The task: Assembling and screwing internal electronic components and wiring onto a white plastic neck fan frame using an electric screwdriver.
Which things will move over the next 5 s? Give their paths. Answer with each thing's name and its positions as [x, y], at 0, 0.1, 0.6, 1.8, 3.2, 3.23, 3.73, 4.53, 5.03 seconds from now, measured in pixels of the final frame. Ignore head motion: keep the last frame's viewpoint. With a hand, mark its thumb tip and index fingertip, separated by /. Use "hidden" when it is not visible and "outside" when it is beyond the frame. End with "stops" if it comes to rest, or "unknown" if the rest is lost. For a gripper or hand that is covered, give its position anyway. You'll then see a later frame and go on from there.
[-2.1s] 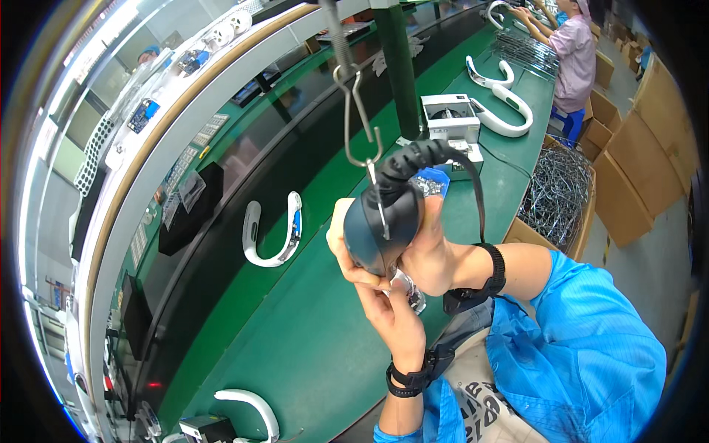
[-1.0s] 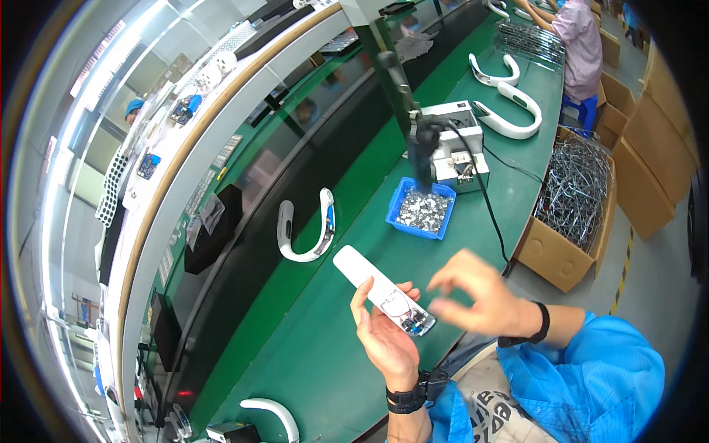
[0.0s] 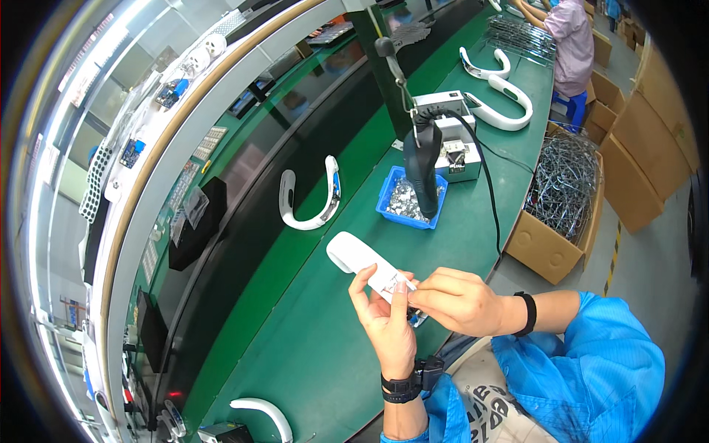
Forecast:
white U-shaped neck fan frame: [371, 271] [371, 271] [372, 275] [366, 272] [364, 267] [364, 267] [361, 274] [281, 232] [296, 211]
left hand: [401, 284]/[371, 265] [401, 284]/[370, 265] [399, 287]/[369, 268] [387, 296]/[364, 268] [402, 303]/[358, 269] [403, 303]/[359, 269] [389, 310]/[348, 273] [286, 262]/[282, 257] [285, 282]/[282, 271]
right hand: [417, 306]/[416, 298] [418, 306]/[416, 297] [418, 306]/[408, 295] [416, 305]/[409, 294] [423, 305]/[409, 297] [422, 305]/[409, 297] [430, 304]/[411, 294] [413, 284]/[407, 281] [413, 284]/[408, 281]

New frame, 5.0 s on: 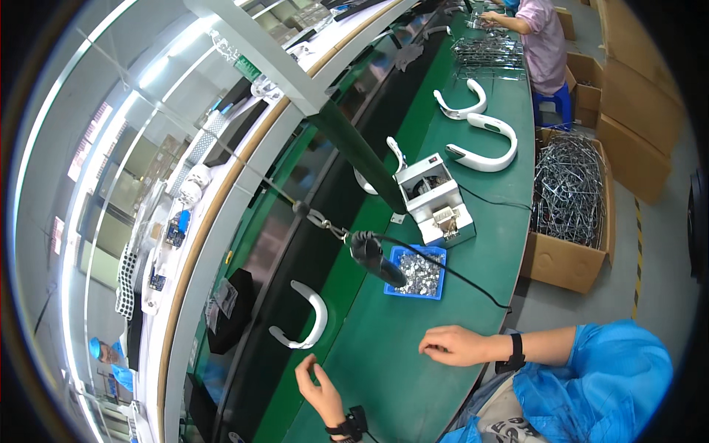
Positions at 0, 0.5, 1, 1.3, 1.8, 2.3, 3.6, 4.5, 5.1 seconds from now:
white U-shaped neck fan frame: outside outside outside outside outside outside outside [281, 392] [326, 415]
small metal clip: hidden hidden hidden hidden hidden [421, 308] [409, 331] [409, 334] hidden
left hand: [317, 367]/[312, 358] [393, 347]/[395, 337] [402, 332]/[402, 323] [402, 331]/[403, 322] [403, 332]/[404, 323] [408, 326]/[411, 320] [310, 392]/[307, 388] [307, 399]/[301, 392] [395, 419]/[367, 429]
right hand: [430, 352]/[425, 350] [447, 251]/[435, 249] [442, 226]/[440, 223] [444, 217]/[442, 214] [448, 213]/[453, 213] [419, 304]/[428, 306] [410, 326]/[413, 327] [411, 332]/[414, 331] [400, 363]/[399, 360]

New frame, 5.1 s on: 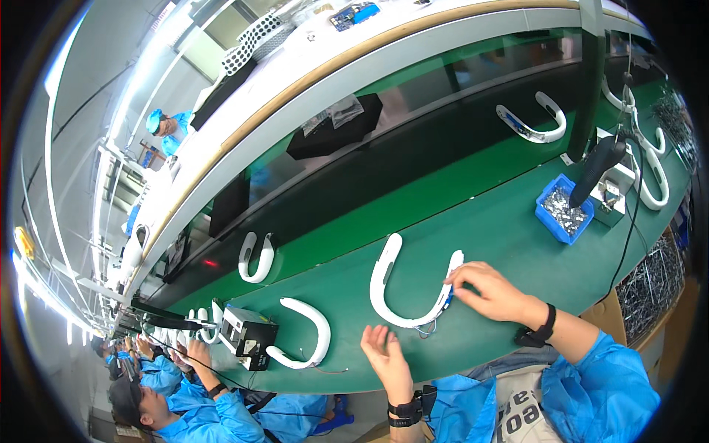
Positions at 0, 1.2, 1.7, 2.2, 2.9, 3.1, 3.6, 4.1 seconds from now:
black electric screwdriver: [596, 168] [596, 168] [596, 168] [596, 168] [596, 168] [596, 168] [616, 163] [637, 160]
white U-shaped neck fan frame: [408, 322] [591, 220] [598, 224] [608, 243] [598, 238] stops
small metal clip: hidden [508, 264] [526, 272] [535, 288] hidden hidden hidden hidden
left hand: [401, 336]/[370, 323] [488, 254]/[468, 223] [523, 266]/[516, 242] [528, 277]/[516, 250] [507, 266]/[485, 231] [503, 264]/[481, 227] [509, 268]/[486, 230] [515, 263]/[494, 228]
right hand: [458, 292]/[459, 289] [512, 269]/[513, 268] [532, 280]/[537, 280] [542, 295]/[546, 293] [542, 274]/[542, 257] [571, 255]/[574, 240] [597, 173]/[594, 157] [645, 160]/[616, 153]

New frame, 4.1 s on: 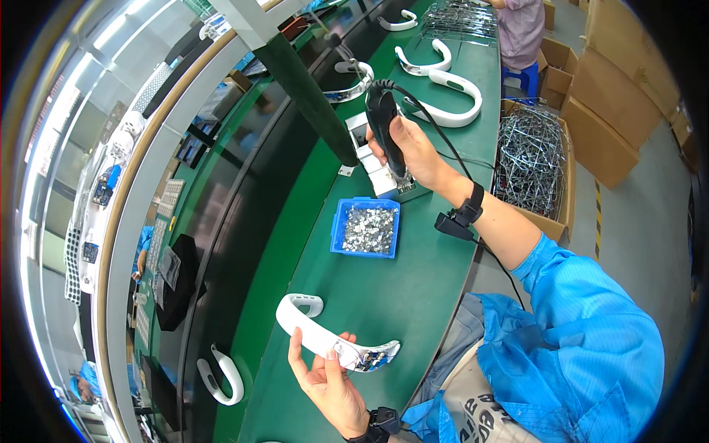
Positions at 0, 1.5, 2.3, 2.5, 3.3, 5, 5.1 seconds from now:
black electric screwdriver: [385, 131] [216, 407] [224, 382] [226, 373] [390, 126] [253, 383] [252, 383]
white U-shaped neck fan frame: [323, 341] [360, 352] [364, 363] [365, 359] [329, 330] [322, 319] [321, 320]
left hand: [331, 348]/[296, 329] [336, 345]/[325, 335] [341, 347]/[318, 333] [343, 344]/[330, 337] [336, 338]/[308, 315] [359, 337]/[342, 322] [358, 337]/[343, 323]
right hand: [398, 118]/[367, 138] [303, 343]/[259, 357] [293, 356]/[259, 357] [290, 378]/[261, 365] [416, 99]/[373, 128] [393, 301]/[299, 341] [386, 309]/[302, 339]

